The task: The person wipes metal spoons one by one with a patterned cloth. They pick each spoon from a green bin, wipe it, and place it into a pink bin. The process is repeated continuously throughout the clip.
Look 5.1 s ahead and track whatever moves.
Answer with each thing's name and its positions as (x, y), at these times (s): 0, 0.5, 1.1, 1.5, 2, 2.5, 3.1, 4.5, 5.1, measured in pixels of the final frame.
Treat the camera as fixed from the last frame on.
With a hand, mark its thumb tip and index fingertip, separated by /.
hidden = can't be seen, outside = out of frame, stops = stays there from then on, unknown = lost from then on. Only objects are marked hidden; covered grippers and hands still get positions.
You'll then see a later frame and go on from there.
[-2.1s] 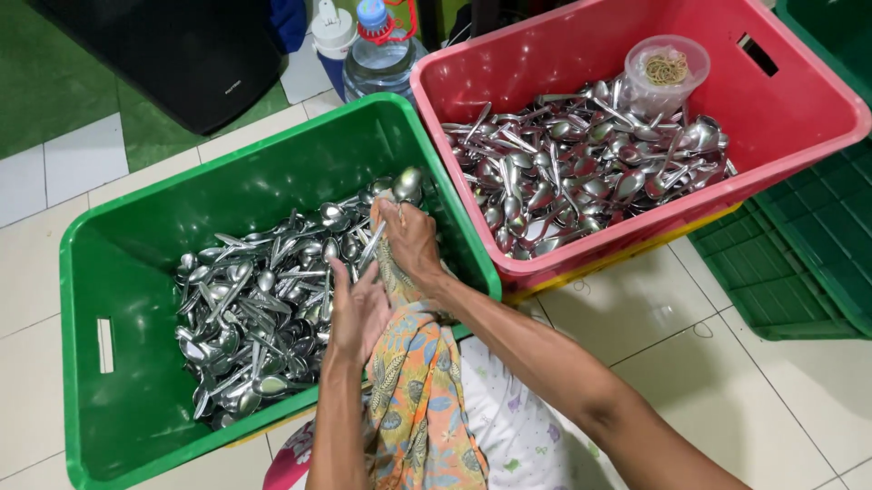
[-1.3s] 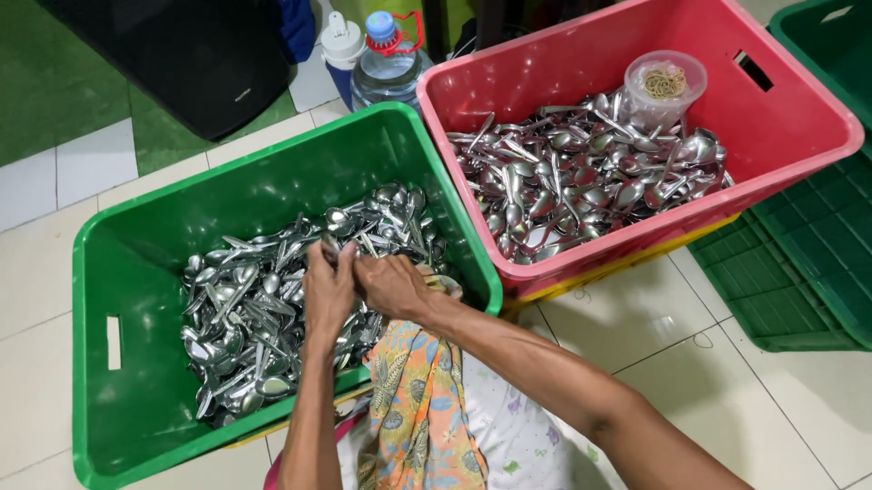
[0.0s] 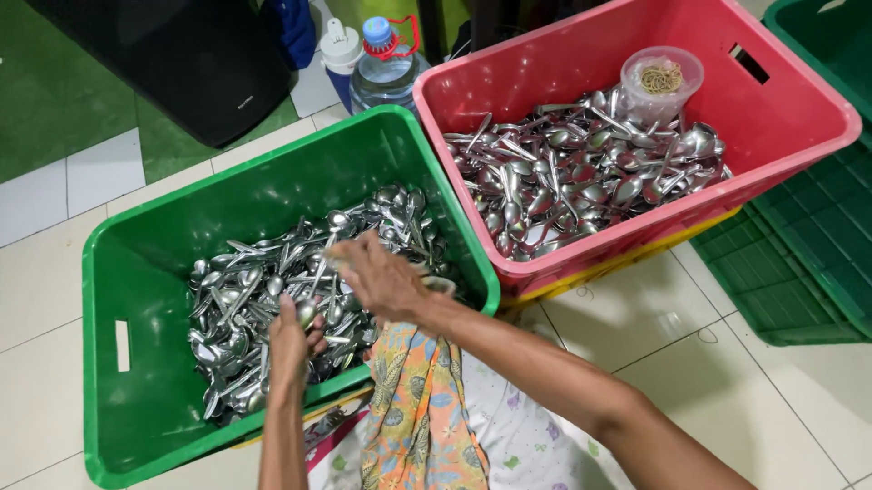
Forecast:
orange patterned cloth: (416, 388) (415, 397) (414, 375) (412, 360) (416, 383) (418, 396) (411, 368) (387, 333) (400, 346)
metal spoon: (319, 280) (345, 250) (363, 259) (360, 275) (337, 297) (347, 287) (359, 275) hidden hidden
left hand: (282, 297)/(317, 299) (314, 282)/(337, 274) (342, 290)/(354, 282) (331, 305)/(352, 307) (341, 305)/(337, 299) (332, 313)/(336, 310) (337, 312)/(350, 320) (274, 244)/(300, 252) (368, 260)/(330, 251)
right hand: (342, 268)/(333, 256) (341, 278)/(339, 277) (386, 243)/(380, 246) (415, 207)/(403, 203) (328, 275)/(334, 271) (331, 287)/(330, 280) (389, 220)/(374, 219) (371, 254)/(377, 256) (385, 239)/(370, 229)

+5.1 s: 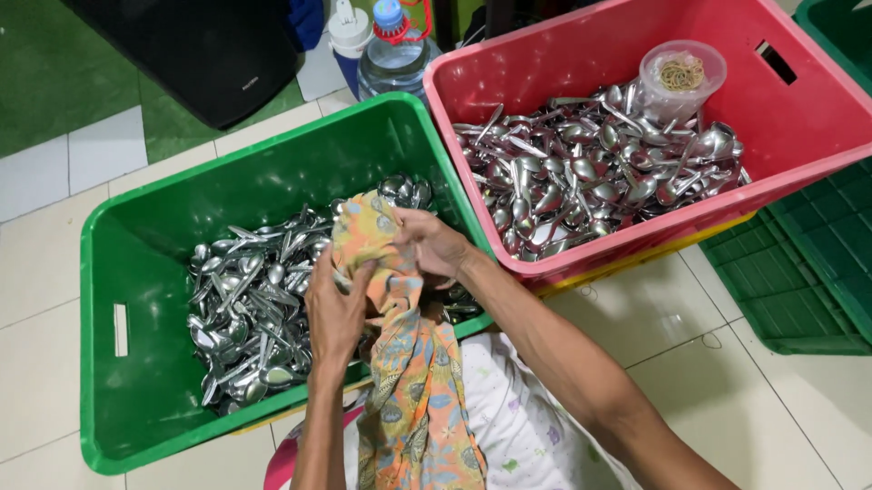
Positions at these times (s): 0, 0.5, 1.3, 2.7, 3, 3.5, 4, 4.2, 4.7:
orange patterned cloth: (405, 347) (358, 311) (406, 319) (412, 339) (413, 341) (413, 343) (402, 346) stops
left hand: (375, 259)/(336, 247) (247, 268)/(264, 263) (343, 252)/(382, 248) (395, 287)/(387, 284) (389, 293)/(388, 289) (352, 282)/(353, 282) (276, 330)/(238, 312) (276, 327)/(247, 317) (259, 322)/(241, 320)
right hand: (393, 236)/(378, 226) (391, 219)/(396, 232) (403, 206)/(383, 211) (395, 219)/(396, 219) (392, 218)/(394, 225) (407, 213)/(413, 226) (389, 254)/(403, 250) stops

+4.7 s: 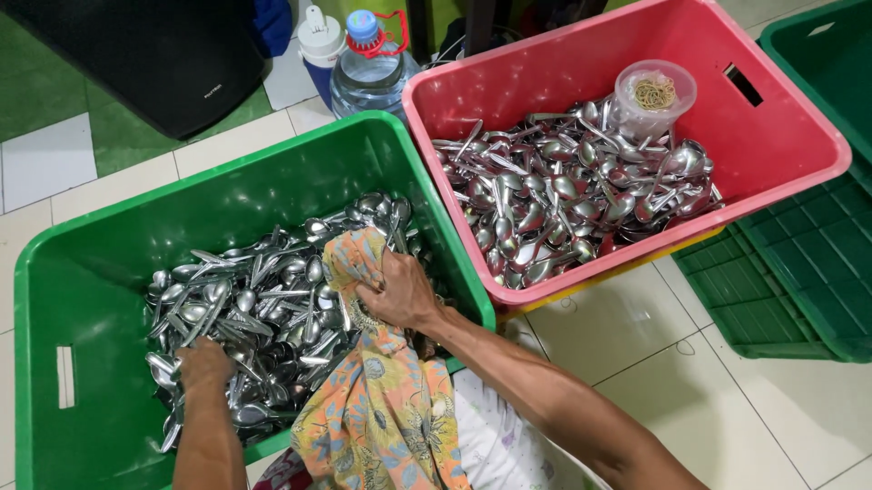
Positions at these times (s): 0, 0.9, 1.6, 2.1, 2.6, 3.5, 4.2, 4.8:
orange patterned cloth: (379, 381) (383, 398) (384, 403) (393, 410) (392, 404) (390, 411) (399, 397) (395, 414)
metal spoon: hidden (235, 326) (229, 290) (279, 297) (326, 304) hidden (315, 309) hidden
left hand: (221, 351)/(201, 349) (238, 341)/(245, 332) (264, 302)/(253, 288) (330, 319)/(344, 313) (331, 325)/(348, 316) (348, 335)/(352, 322) (326, 334)/(330, 326) (312, 334)/(328, 331)
right hand: (365, 283)/(377, 278) (355, 278)/(379, 275) (356, 280)/(379, 279) (362, 301)/(346, 285) (351, 279)/(356, 265) (335, 298)/(348, 279) (367, 268)/(372, 249) (346, 287)/(344, 269)

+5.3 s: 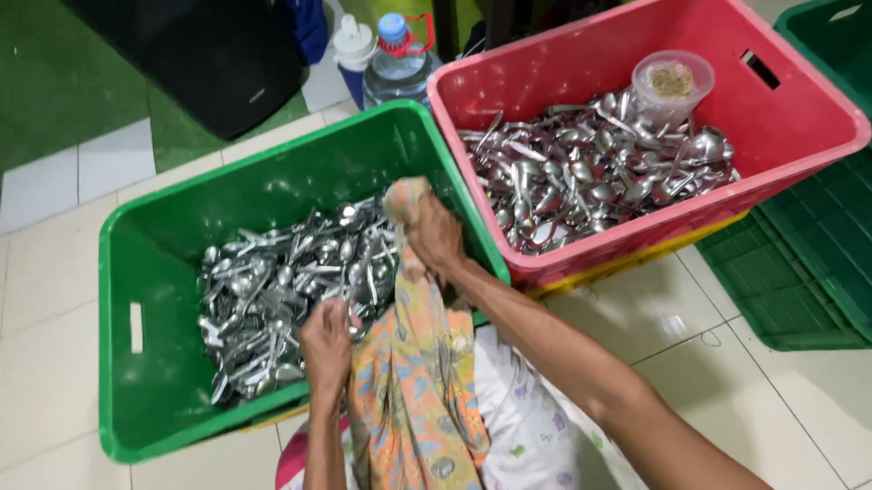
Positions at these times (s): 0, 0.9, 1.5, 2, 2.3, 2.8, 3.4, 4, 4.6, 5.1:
orange patterned cloth: (420, 361) (413, 381) (411, 377) (411, 381) (412, 379) (414, 372) (414, 373) (411, 369) (420, 392) (417, 372)
metal spoon: hidden (352, 269) (367, 241) (356, 259) (349, 276) (356, 272) (357, 272) (329, 265) (352, 277) (356, 264)
left hand: (341, 304)/(354, 308) (345, 296)/(344, 288) (363, 304)/(371, 309) (338, 292)/(353, 294) (345, 303)/(349, 283) (354, 299)/(369, 303) (358, 298)/(370, 305) (333, 298)/(340, 298) (354, 300)/(367, 294) (346, 293)/(361, 291)
right hand: (417, 226)/(421, 203) (364, 273)/(365, 240) (357, 256)/(381, 267) (364, 258)/(382, 240) (374, 252)/(381, 238) (377, 245)/(381, 229) (381, 239)/(392, 221) (389, 233)/(398, 217) (363, 264)/(375, 249) (397, 211)/(394, 214)

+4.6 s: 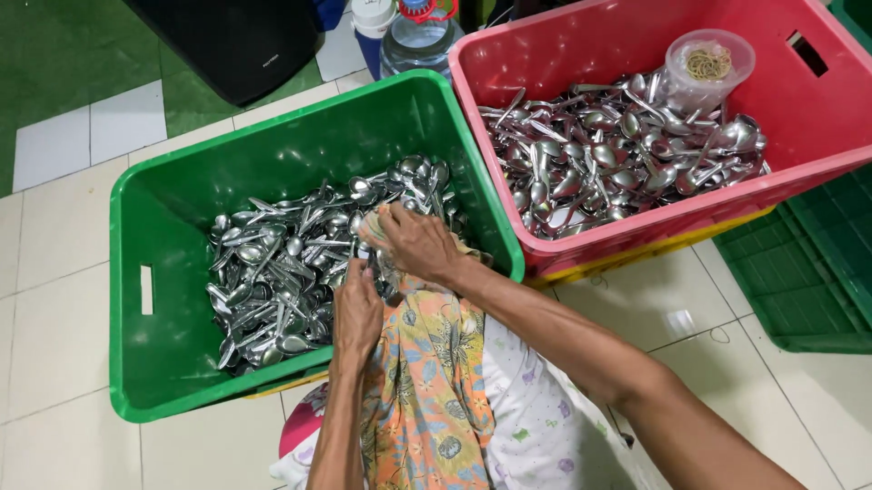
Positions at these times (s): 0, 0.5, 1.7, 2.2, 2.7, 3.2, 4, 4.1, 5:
orange patterned cloth: (426, 367) (424, 348) (433, 332) (433, 331) (435, 331) (434, 331) (434, 330) (433, 340) (432, 356)
metal spoon: (362, 249) (367, 235) (406, 221) (410, 219) (411, 219) (411, 219) (410, 204) (405, 211) (371, 225)
left hand: (364, 272)/(377, 266) (356, 265)/(371, 263) (411, 277)/(418, 282) (407, 269)/(398, 242) (411, 281)/(413, 289) (405, 269)/(406, 277) (372, 248)/(380, 249) (367, 233)/(363, 225) (376, 232)/(366, 213)
right hand: (374, 236)/(387, 222) (412, 183)/(408, 187) (401, 194)/(404, 199) (406, 190)/(411, 198) (405, 188)/(412, 198) (408, 191)/(414, 198) (410, 192)/(419, 189) (398, 192)/(406, 176) (384, 241)/(392, 209)

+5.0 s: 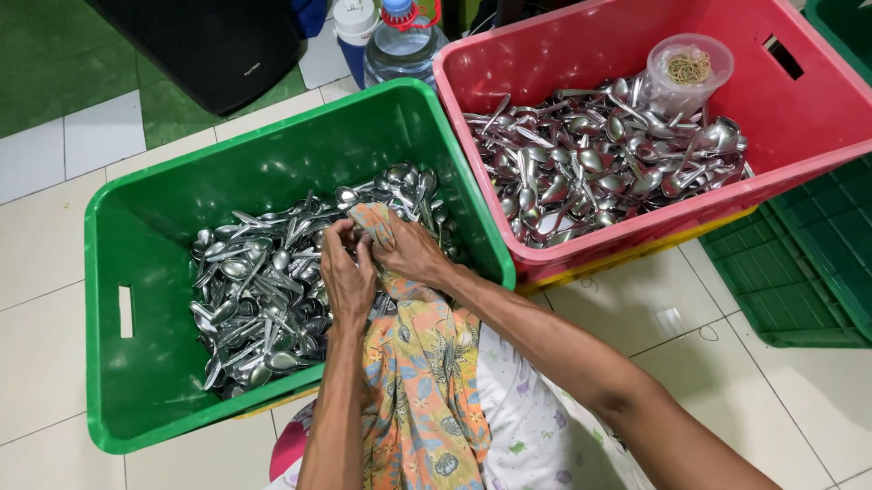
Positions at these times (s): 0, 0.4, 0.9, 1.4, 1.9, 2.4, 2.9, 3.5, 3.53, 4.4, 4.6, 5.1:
orange patterned cloth: (422, 365) (420, 374) (418, 370) (416, 354) (417, 381) (416, 380) (420, 380) (419, 374) (419, 373) (423, 388) (415, 390) (414, 382)
metal spoon: (357, 234) (339, 240) (343, 253) (289, 264) (340, 252) (327, 253) (335, 252) (340, 258) (339, 258) (331, 266) (314, 275) (317, 239)
left hand: (362, 241)/(352, 222) (334, 238)/(325, 237) (333, 255)/(335, 259) (263, 268)/(266, 260) (325, 257)/(332, 251) (308, 262)/(312, 257) (316, 260)/(315, 249) (312, 242)/(320, 241) (314, 242)/(322, 241) (292, 249)/(298, 250) (247, 264)/(252, 264) (316, 261)/(326, 258)
right hand: (370, 250)/(379, 217) (381, 270)/(388, 246) (382, 265)/(385, 230) (396, 220)/(410, 191) (357, 254)/(345, 228) (370, 268)/(346, 226) (366, 254)/(368, 242) (358, 281)/(376, 255) (357, 282)/(374, 258) (369, 286)/(376, 281) (368, 278)/(373, 277) (382, 240)/(376, 223)

